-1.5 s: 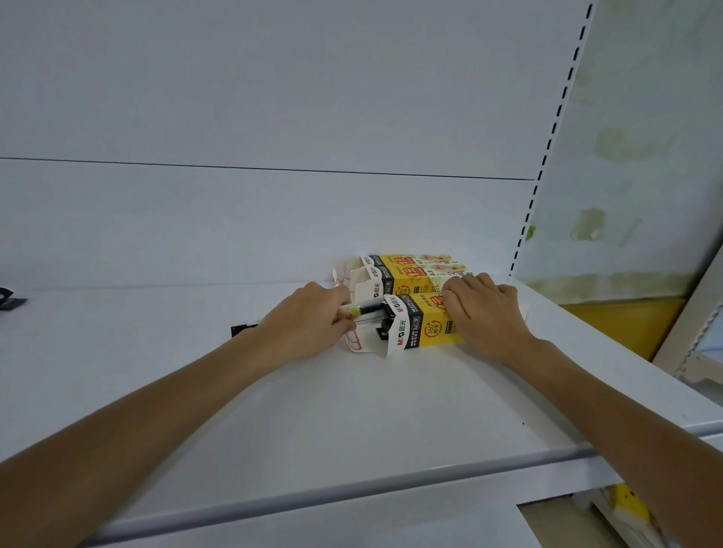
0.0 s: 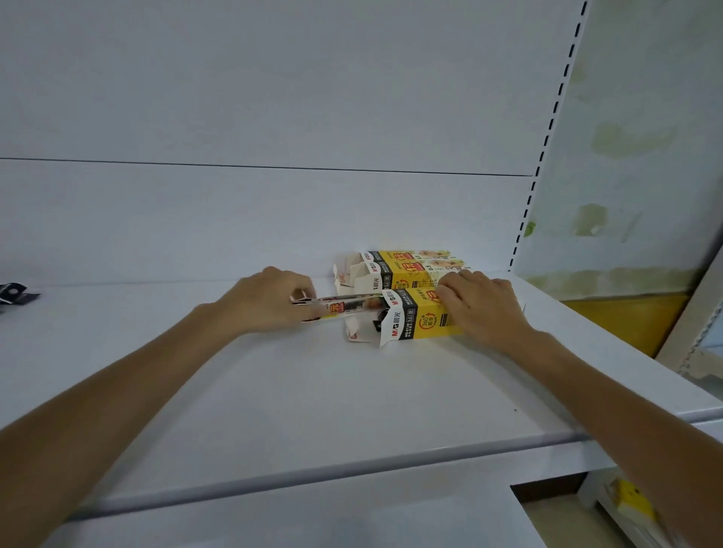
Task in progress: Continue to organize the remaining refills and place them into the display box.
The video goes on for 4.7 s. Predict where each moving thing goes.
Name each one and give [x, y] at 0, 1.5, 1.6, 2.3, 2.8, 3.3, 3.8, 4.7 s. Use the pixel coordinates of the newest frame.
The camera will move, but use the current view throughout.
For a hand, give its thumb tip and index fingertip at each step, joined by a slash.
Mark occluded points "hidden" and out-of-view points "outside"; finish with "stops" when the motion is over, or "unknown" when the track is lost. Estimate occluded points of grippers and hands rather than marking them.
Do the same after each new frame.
bunch of packaged pen refills: [338, 305] [370, 303] [370, 300] hidden hidden hidden hidden hidden
left hand: [327, 308]/[318, 305] [377, 305]/[380, 305] [379, 298]/[382, 300] [380, 296]/[390, 309] [287, 324]/[283, 332] unknown
right hand: [438, 289]/[439, 301] [469, 284]/[469, 307] [467, 284]/[473, 310] [467, 282]/[463, 291] [447, 273]/[443, 252] outside outside outside

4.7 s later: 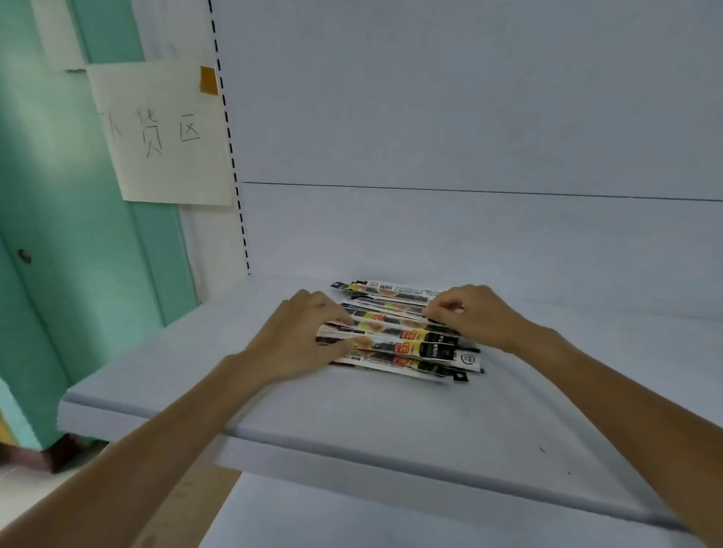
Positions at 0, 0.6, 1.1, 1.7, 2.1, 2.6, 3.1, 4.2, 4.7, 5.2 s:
bunch of packaged pen refills: [378, 334] [382, 260] [337, 272] [320, 264] [336, 273] [344, 243] [439, 286] outside outside outside
left hand: [355, 340]/[356, 320] [366, 280]/[360, 290] [341, 274]/[342, 271] [335, 275]/[331, 265] [344, 267]/[363, 283] [350, 246]/[369, 244] [434, 329]/[482, 269] outside outside outside
right hand: [419, 312]/[427, 322] [434, 287]/[441, 270] [435, 276]/[429, 279] [402, 247]/[402, 248] [337, 288]/[338, 290] [338, 296]/[347, 286] [489, 323]/[491, 337] outside outside outside

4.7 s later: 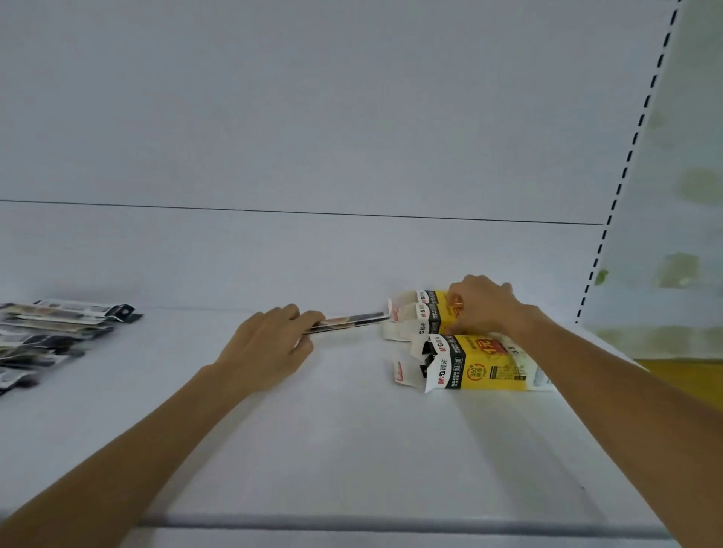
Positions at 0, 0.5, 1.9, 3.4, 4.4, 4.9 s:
yellow refill display box: [463, 315] [549, 357] [558, 419] [546, 421] [541, 421] [536, 419]
bunch of packaged pen refills: [322, 327] [363, 356] [442, 419] [458, 429] hidden hidden
left hand: [313, 323]/[326, 306] [355, 362]/[362, 339] [382, 385]/[375, 396] [473, 463]/[456, 386] [472, 475]/[447, 425] [394, 453]/[399, 420]
right hand: [442, 329]/[448, 302] [527, 385]/[503, 319] [494, 438]/[486, 369] [489, 432]/[478, 368] [584, 411]/[584, 369] [567, 425]/[575, 377]

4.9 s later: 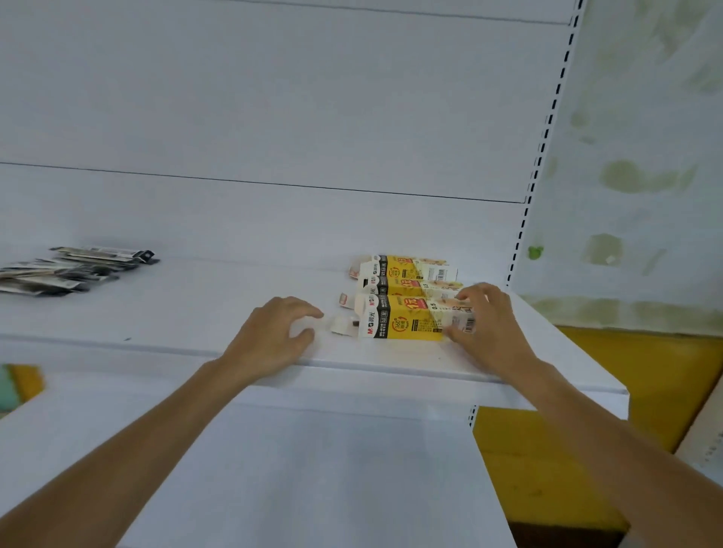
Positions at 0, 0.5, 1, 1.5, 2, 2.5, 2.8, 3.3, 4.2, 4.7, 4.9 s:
yellow refill display box: [416, 318] [329, 314] stops
bunch of packaged pen refills: hidden hidden hidden hidden [13, 268] outside outside outside outside outside [10, 267]
left hand: [314, 327]/[324, 314] outside outside outside outside/[10, 269] outside outside outside outside outside [16, 272]/[17, 269]
right hand: [442, 327]/[455, 298] outside outside [48, 244]/[47, 216] [96, 262]/[93, 251] [38, 272]/[48, 256] [35, 248]/[41, 242] outside outside outside [17, 242]/[19, 268]

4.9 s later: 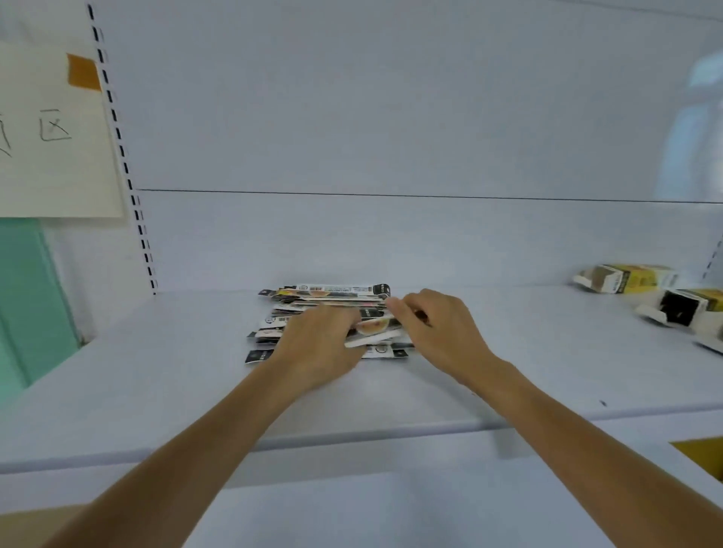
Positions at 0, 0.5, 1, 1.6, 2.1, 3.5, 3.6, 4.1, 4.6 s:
yellow refill display box: [714, 336] [714, 336] [714, 336] [714, 336] outside outside outside outside outside
bunch of packaged pen refills: [359, 328] [470, 311] outside outside [677, 326] hidden hidden hidden hidden
left hand: [362, 332]/[358, 328] [483, 314]/[471, 307] outside outside [661, 316]/[681, 326] [705, 324]/outside [712, 322]/outside outside [701, 313]/[687, 313]
right hand: [390, 296]/[408, 329] [574, 293]/[569, 316] outside outside outside outside outside outside outside

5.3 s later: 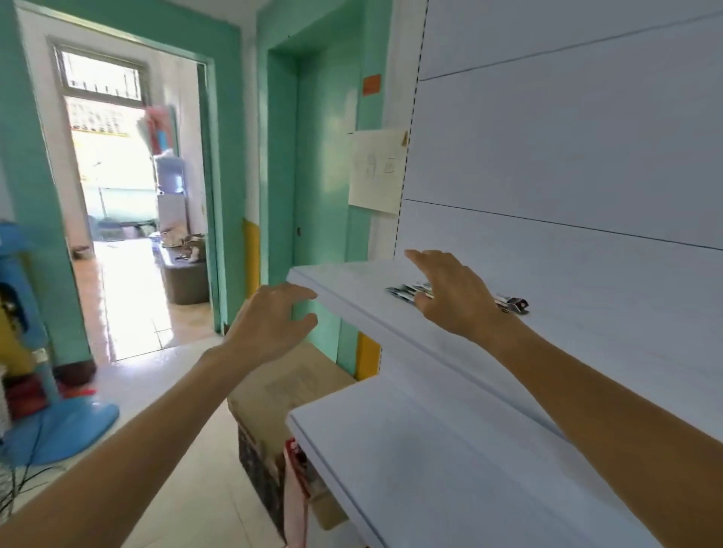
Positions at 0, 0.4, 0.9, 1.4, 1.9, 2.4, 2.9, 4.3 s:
bunch of packaged pen refills: hidden hidden [428, 283] [431, 281] [432, 268] [425, 266] [420, 270] [387, 256]
left hand: [312, 310]/[318, 289] [296, 266]/[305, 254] [379, 264]/[387, 258] [426, 293]/[435, 291] [430, 273]/[431, 278] [422, 269]/[429, 274] [405, 276]/[418, 278] [389, 243]/[390, 245]
right hand: [418, 287]/[407, 244] [367, 262]/[373, 231] [475, 263]/[487, 241] [486, 285]/[493, 269] [496, 263]/[509, 249] [459, 272]/[468, 270] [441, 292]/[463, 282] [445, 261]/[435, 255]

